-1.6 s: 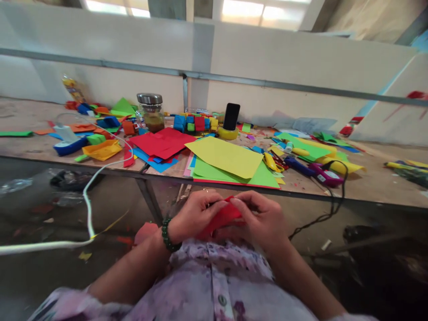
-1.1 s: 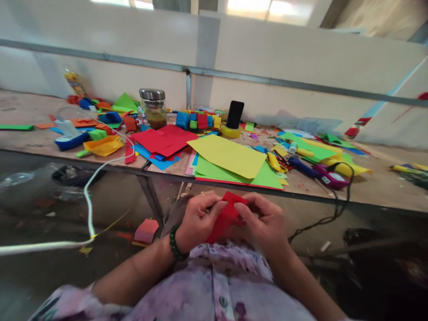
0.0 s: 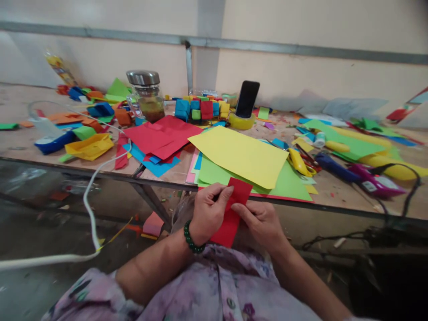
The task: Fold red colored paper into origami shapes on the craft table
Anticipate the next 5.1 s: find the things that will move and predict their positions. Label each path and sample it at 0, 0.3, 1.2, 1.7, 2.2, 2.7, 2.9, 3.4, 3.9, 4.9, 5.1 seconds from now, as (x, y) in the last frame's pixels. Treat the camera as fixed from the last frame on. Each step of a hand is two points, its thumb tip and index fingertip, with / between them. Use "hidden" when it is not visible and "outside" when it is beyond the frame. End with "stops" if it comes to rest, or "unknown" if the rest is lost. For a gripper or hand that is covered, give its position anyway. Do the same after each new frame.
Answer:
folded red paper: (229, 213) (230, 203) (229, 177) (262, 199) (237, 209) (241, 211) (238, 214) (236, 231) (241, 233) stops
left hand: (233, 186)/(229, 202) (230, 175)/(226, 193) (236, 156)/(234, 173) (246, 190)/(241, 199) (257, 196)/(253, 190) (267, 226)/(245, 169) (261, 225)/(243, 170) (241, 218)/(241, 179) (245, 200)/(250, 204) (246, 205)/(246, 213) (245, 204)/(248, 213)
right hand: (233, 203)/(251, 224) (229, 204)/(240, 226) (241, 218)/(250, 224) (288, 190)/(291, 179) (241, 225)/(243, 227) (256, 203)/(251, 206) (255, 200)/(250, 197) (250, 200)/(250, 190) (252, 196)/(252, 194) (250, 202)/(252, 207) (248, 201)/(250, 204)

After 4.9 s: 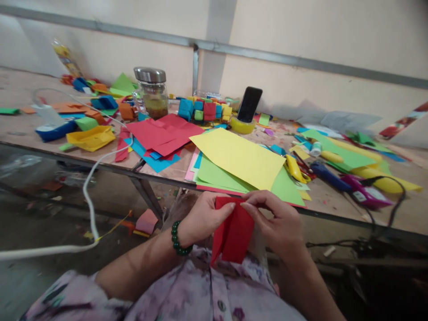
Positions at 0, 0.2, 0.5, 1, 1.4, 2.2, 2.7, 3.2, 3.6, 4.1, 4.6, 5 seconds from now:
folded red paper: (233, 230) (234, 232) (233, 232) (232, 227) (236, 224) (234, 224) (234, 225) (231, 222) (225, 215) (236, 225) (233, 218) (240, 229)
left hand: (242, 205)/(241, 213) (241, 205)/(243, 214) (240, 205)/(241, 217) (239, 205)/(244, 210) (238, 207)/(247, 207) (235, 203)/(239, 206) (237, 203)/(242, 205) (236, 201)/(236, 204) (230, 194)/(229, 192) (245, 206)/(245, 203) (227, 193)/(241, 179) (231, 192)/(243, 191)
right hand: (246, 202)/(247, 207) (244, 201)/(246, 205) (243, 200)/(245, 206) (243, 202)/(246, 196) (248, 204)/(251, 210) (241, 207)/(255, 220) (240, 219)/(249, 232) (239, 226)/(237, 238) (230, 237)/(230, 242) (243, 205)/(245, 209) (235, 218)/(232, 212) (249, 214)/(244, 205)

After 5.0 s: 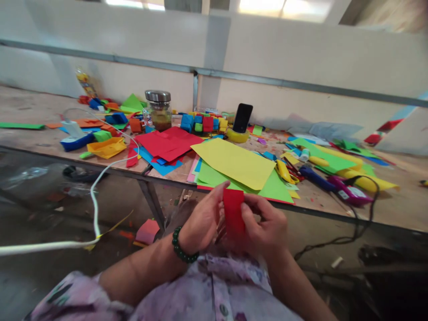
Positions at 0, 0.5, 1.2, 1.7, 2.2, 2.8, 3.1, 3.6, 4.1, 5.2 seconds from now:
folded red paper: (234, 217) (233, 224) (232, 229) (226, 220) (233, 217) (235, 164) (234, 169) (232, 170) (236, 168) (232, 169)
left hand: (226, 185)/(236, 186) (236, 203)/(230, 205) (238, 203)/(233, 210) (238, 206)/(239, 215) (241, 211)/(242, 223) (231, 169)/(232, 153) (239, 187)/(236, 172) (243, 192)/(234, 174) (241, 193)/(233, 173) (238, 194)/(231, 179)
right hand: (242, 205)/(237, 198) (240, 203)/(240, 206) (245, 209)/(243, 214) (242, 190)/(243, 198) (241, 192)/(242, 186) (244, 149)/(245, 155) (242, 159)/(244, 161) (226, 167)/(234, 168) (240, 162)/(249, 161) (218, 166)/(230, 166)

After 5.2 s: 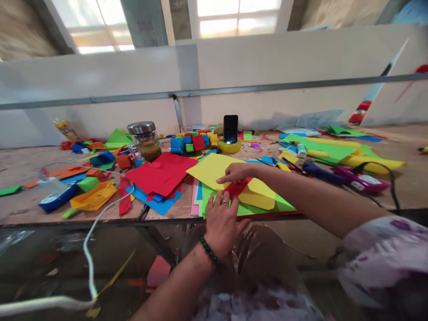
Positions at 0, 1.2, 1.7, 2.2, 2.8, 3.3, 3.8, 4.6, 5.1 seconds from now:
left hand: (250, 216)/(237, 199) (249, 220)/(237, 198) (237, 196)/(233, 194) (227, 180)/(225, 187) (231, 203)/(241, 199) (246, 213)/(244, 203) (267, 219)/(248, 196) (255, 233)/(242, 205) (249, 234)/(243, 206)
right hand: (220, 188)/(232, 184) (237, 179)/(245, 177) (252, 191)/(246, 180) (248, 183)/(246, 172) (242, 189)/(247, 183) (246, 187)/(252, 181) (244, 178)/(248, 177) (242, 191)/(247, 188) (244, 196)/(248, 192)

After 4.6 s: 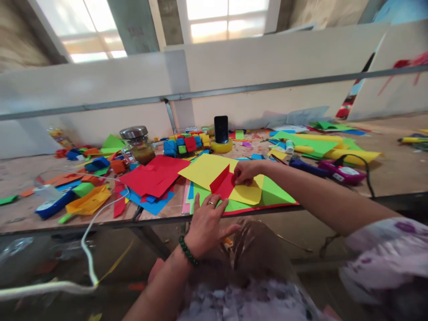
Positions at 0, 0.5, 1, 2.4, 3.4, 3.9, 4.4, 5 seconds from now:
folded red paper: (223, 184) (225, 185) (219, 186) (214, 190) (231, 198) (232, 195) (229, 186) (224, 185)
left hand: (241, 226)/(230, 202) (237, 228)/(231, 202) (236, 223)/(228, 205) (201, 185)/(207, 181) (220, 208)/(225, 205) (221, 207)/(226, 202) (215, 193)/(218, 182) (216, 201)/(226, 203)
right hand: (231, 189)/(237, 186) (233, 193)/(238, 189) (240, 179)/(245, 181) (229, 190)/(223, 191) (251, 198)/(232, 183) (237, 183)/(233, 176) (247, 163)/(247, 160) (228, 195)/(235, 193)

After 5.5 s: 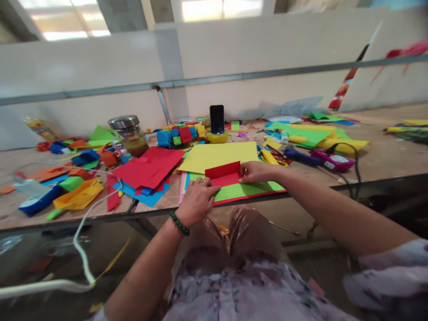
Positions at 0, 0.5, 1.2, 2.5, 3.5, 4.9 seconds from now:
folded red paper: (223, 175) (225, 176) (220, 180) (230, 185) (221, 174) (224, 176)
left hand: (214, 193)/(221, 191) (208, 196)/(216, 192) (215, 193)/(221, 190) (214, 189)/(220, 175) (215, 185)/(208, 158) (210, 194)/(210, 189)
right hand: (239, 181)/(242, 177) (247, 180)/(247, 178) (225, 188)/(219, 177) (244, 150)/(233, 150) (221, 185)/(240, 184) (241, 185)/(255, 182)

